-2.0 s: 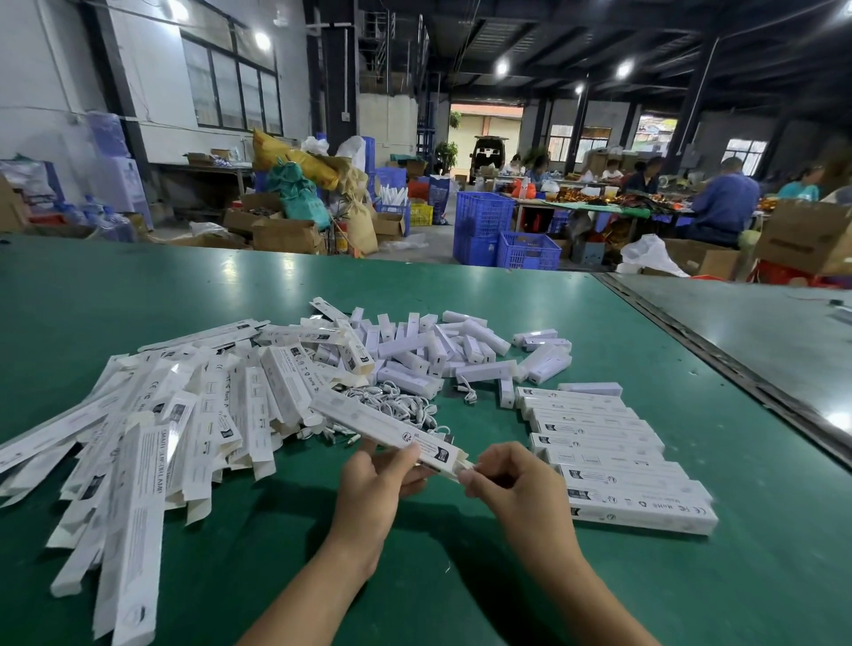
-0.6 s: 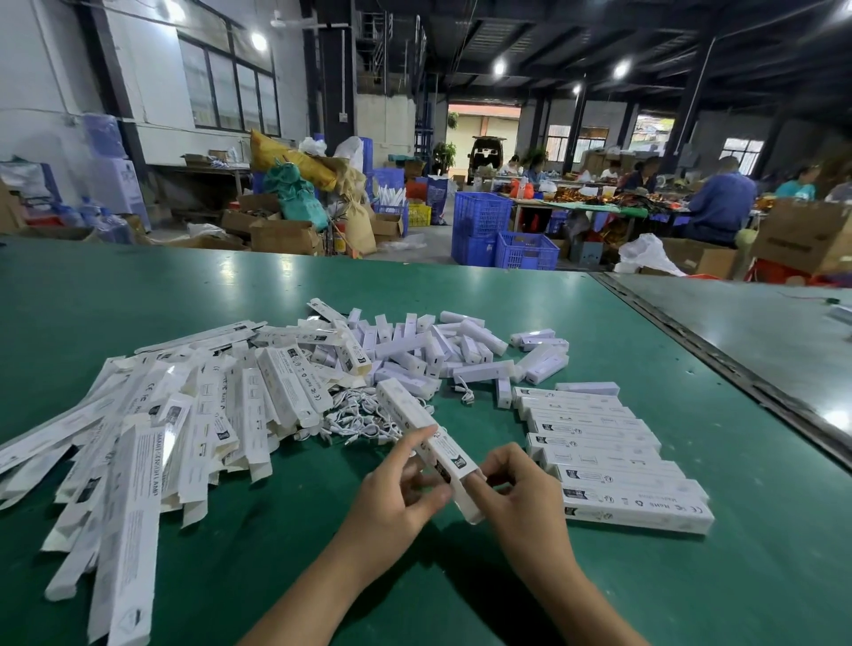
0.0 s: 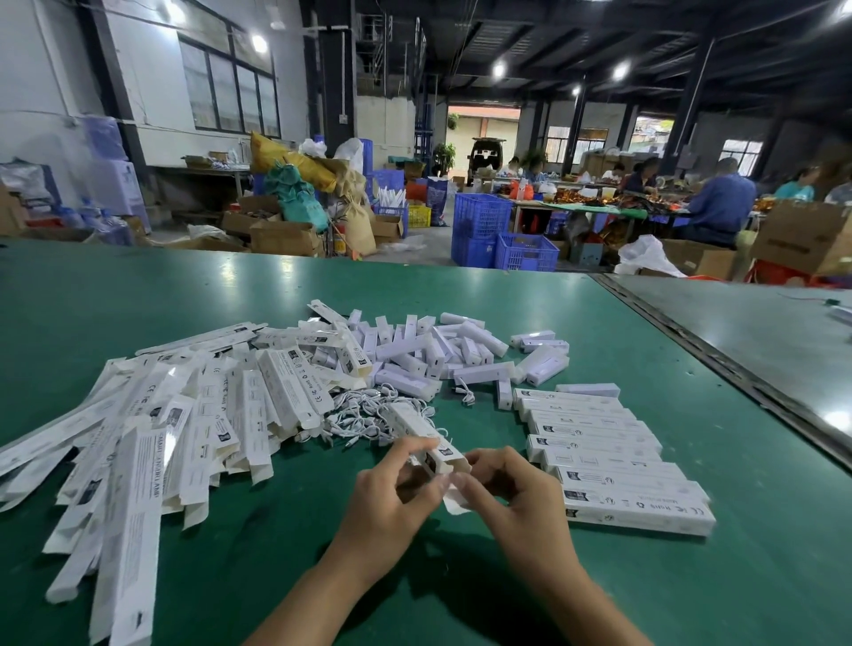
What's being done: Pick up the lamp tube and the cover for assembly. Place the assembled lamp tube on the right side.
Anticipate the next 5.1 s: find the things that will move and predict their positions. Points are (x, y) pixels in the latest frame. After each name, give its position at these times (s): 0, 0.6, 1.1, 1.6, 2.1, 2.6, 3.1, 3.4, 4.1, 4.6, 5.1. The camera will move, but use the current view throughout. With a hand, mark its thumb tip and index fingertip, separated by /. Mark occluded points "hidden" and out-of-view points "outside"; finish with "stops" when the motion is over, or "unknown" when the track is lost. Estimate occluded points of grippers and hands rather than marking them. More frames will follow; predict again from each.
long white lamp box: (426, 440) (421, 437) (424, 440) (433, 444) (476, 410) (557, 449) (613, 516) (606, 512) (640, 553) (636, 564) (636, 564)
long white lamp box: (256, 421) (256, 421) (256, 421) (256, 421) (256, 421) (256, 421) (245, 412) (243, 414) (256, 415) (287, 398) (429, 418)
left hand: (449, 479)/(445, 443) (438, 471)/(438, 445) (435, 461)/(442, 448) (460, 482)/(452, 458) (446, 469)/(469, 440) (417, 462)/(413, 414) (326, 453)/(295, 429) (338, 454)/(303, 437) (332, 458)/(301, 446) (292, 443)/(283, 443) (424, 473)/(417, 441)
right hand: (453, 480)/(474, 490) (445, 494)/(440, 478) (455, 481)/(454, 474) (453, 480)/(462, 467) (451, 466)/(447, 477) (473, 454)/(467, 466) (528, 461)/(513, 473) (536, 457)/(520, 479) (548, 469)/(497, 472) (475, 452)/(459, 474) (458, 457)/(423, 466)

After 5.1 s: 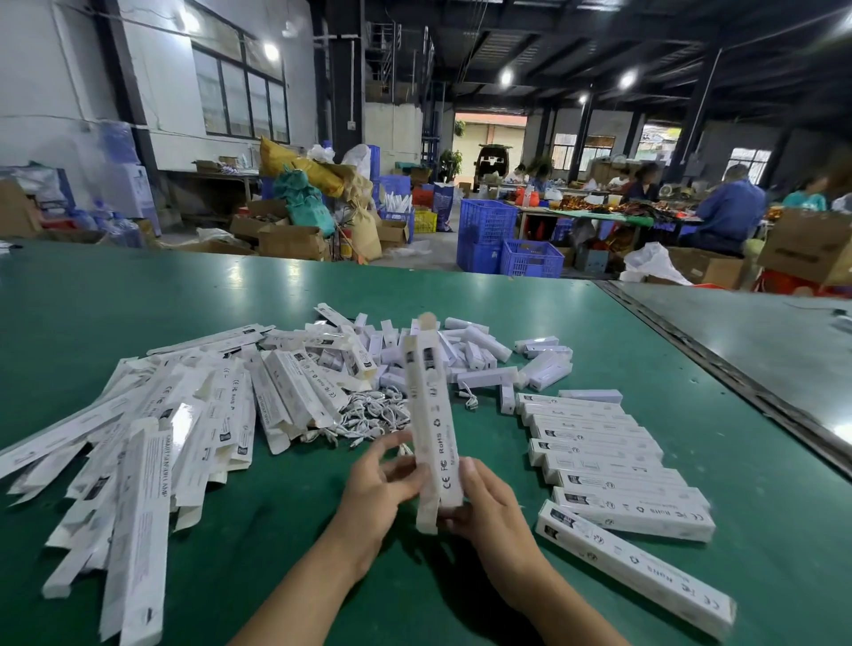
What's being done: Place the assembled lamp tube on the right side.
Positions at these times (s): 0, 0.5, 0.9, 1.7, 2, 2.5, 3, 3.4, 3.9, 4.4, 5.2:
long white lamp box: (433, 420) (388, 465) (392, 475) (410, 429) (429, 430) (427, 434) (430, 431) (424, 426) (439, 430) (453, 435) (408, 433)
left hand: (427, 474)/(420, 443) (380, 427)/(389, 412) (384, 434)/(402, 419) (451, 475)/(420, 408) (435, 468)/(440, 434) (436, 462)/(441, 432) (437, 462)/(448, 439) (435, 463)/(446, 438) (440, 469)/(454, 447) (457, 504)/(462, 468) (356, 437)/(372, 441)
right hand: (461, 459)/(426, 467) (414, 489)/(411, 494) (416, 501)/(420, 498) (466, 471)/(451, 478) (443, 482)/(445, 481) (454, 497)/(437, 477) (444, 479)/(450, 458) (448, 477)/(449, 470) (449, 483)/(460, 468) (447, 493)/(465, 478) (461, 478)/(465, 460)

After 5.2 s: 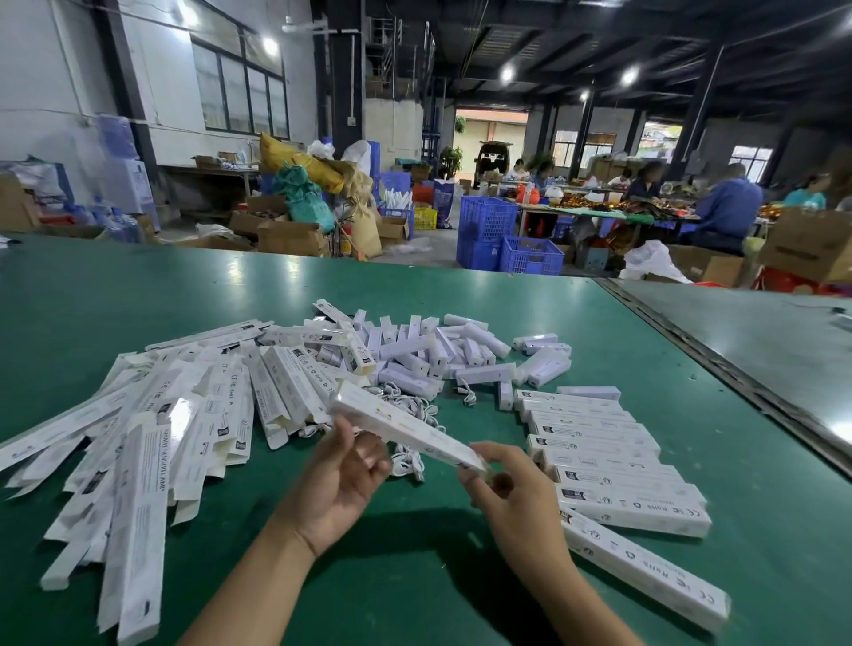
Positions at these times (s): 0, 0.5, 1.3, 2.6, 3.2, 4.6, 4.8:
long white lamp box: (406, 428) (351, 418) (336, 420) (319, 423) (324, 418) (322, 426) (319, 425)
white lamp tube: (406, 382) (406, 382) (403, 384) (426, 425) (432, 424) hidden hidden
left hand: (354, 432)/(370, 436) (374, 422)/(381, 443) (355, 412)/(363, 430) (351, 416)/(364, 428) (363, 412)/(377, 431) (353, 419)/(368, 426) (348, 419)/(362, 429)
right hand: (459, 473)/(463, 455) (450, 445)/(453, 434) (416, 400)/(420, 396) (467, 432)/(462, 434) (467, 428)/(465, 425) (406, 469)/(418, 460) (418, 468)/(419, 462)

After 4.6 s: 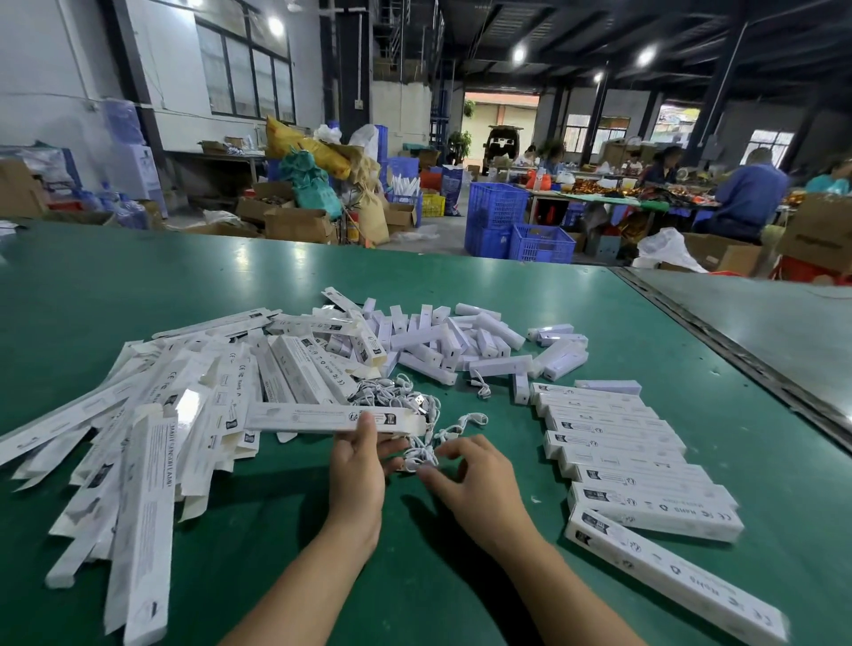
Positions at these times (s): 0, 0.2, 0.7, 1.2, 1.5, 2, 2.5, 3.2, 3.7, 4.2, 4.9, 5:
long white lamp box: (333, 420) (329, 419) (317, 420) (314, 420) (314, 418) (347, 410) (365, 398) (406, 403) (406, 412) stops
coiled white USB cable: (421, 458) (421, 459) (411, 493) (392, 521) (398, 501) (433, 440) (441, 438) hidden hidden hidden hidden hidden
left hand: (365, 412)/(380, 420) (359, 413)/(374, 423) (348, 409)/(363, 417) (345, 408)/(358, 417) (347, 408)/(361, 420) (375, 412)/(391, 425) (401, 415)/(406, 424) (425, 433)/(413, 385) (439, 444)/(430, 409) (417, 436)/(424, 411) (417, 434)/(431, 417) (421, 438)/(434, 416)
right hand: (420, 465)/(432, 456) (431, 463)/(432, 458) (429, 479)/(424, 462) (375, 550)/(382, 497) (389, 506)/(390, 470) (431, 451)/(444, 430) (432, 457)/(442, 421) (442, 452)/(454, 465) (447, 438)/(446, 445) (423, 465)/(419, 440) (440, 448)/(435, 437) (440, 449)/(438, 440)

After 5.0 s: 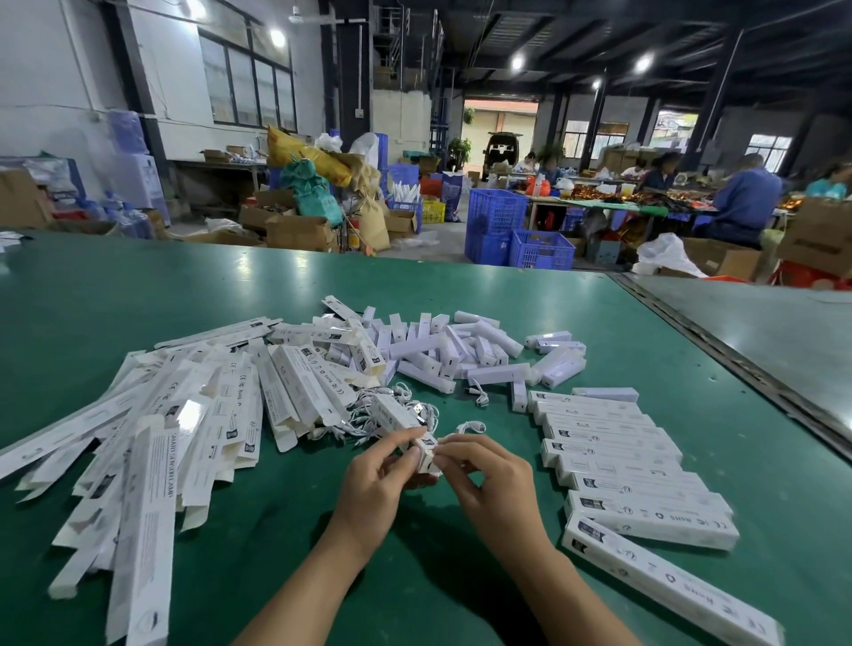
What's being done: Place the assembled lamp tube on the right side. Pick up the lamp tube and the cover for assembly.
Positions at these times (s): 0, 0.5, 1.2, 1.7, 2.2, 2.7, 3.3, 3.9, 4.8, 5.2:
long white lamp box: (402, 426) (423, 408) (625, 472) (615, 473) stops
long white lamp box: (306, 384) (306, 384) (306, 384) (308, 386) (423, 364) (501, 394) (452, 416) (433, 425) (432, 435) (428, 434)
left hand: (419, 448)/(431, 426) (439, 452)/(441, 427) (417, 461)/(409, 428) (351, 433)/(325, 405) (431, 464)/(424, 409) (468, 513)/(485, 466) (443, 471)/(434, 411) (448, 463)/(436, 423) (427, 459)/(430, 441) (421, 450)/(429, 429)
right hand: (438, 458)/(435, 449) (434, 462)/(439, 448) (553, 431)/(537, 446) (500, 451)/(486, 447) (462, 429)/(459, 418) (464, 438)/(466, 431) (471, 447)/(432, 453) (452, 450)/(440, 426) (436, 461)/(442, 441) (445, 490)/(426, 463)

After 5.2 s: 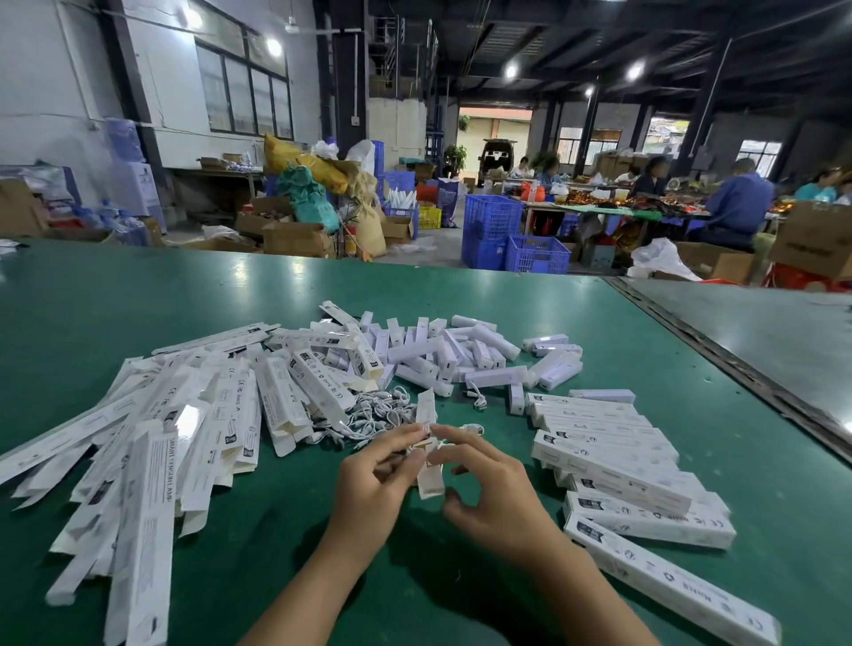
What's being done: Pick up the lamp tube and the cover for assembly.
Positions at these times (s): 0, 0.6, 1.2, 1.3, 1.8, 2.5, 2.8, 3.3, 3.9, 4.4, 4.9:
long white lamp box: (427, 434) (433, 429) (438, 419) (444, 420) (416, 422) (350, 424) (348, 422) (342, 425) (326, 425) (336, 421) (359, 424)
white lamp tube: (516, 398) (516, 398) (516, 398) (516, 398) (516, 398) (516, 398) (505, 399) (486, 401) (436, 452) (427, 461) (449, 461)
white lamp tube: (497, 377) (497, 377) (497, 377) (497, 377) (497, 377) (497, 377) (483, 376) (470, 386) (456, 394) stops
left hand: (420, 452)/(428, 431) (421, 461)/(438, 438) (433, 469)/(447, 454) (433, 461)/(446, 453) (385, 439)/(404, 410) (372, 422)/(369, 429) (368, 419)/(362, 439) (362, 419)/(358, 436) (352, 415)/(349, 435) (361, 419)/(358, 435) (392, 430)/(383, 427)
right hand: (445, 492)/(425, 465) (439, 464)/(438, 455) (440, 468)/(444, 452) (444, 472)/(441, 441) (437, 471)/(445, 440) (461, 404)/(479, 391) (469, 400)/(486, 395) (481, 420)/(484, 415) (464, 497)/(442, 460) (457, 489)/(433, 474) (458, 462)/(485, 456)

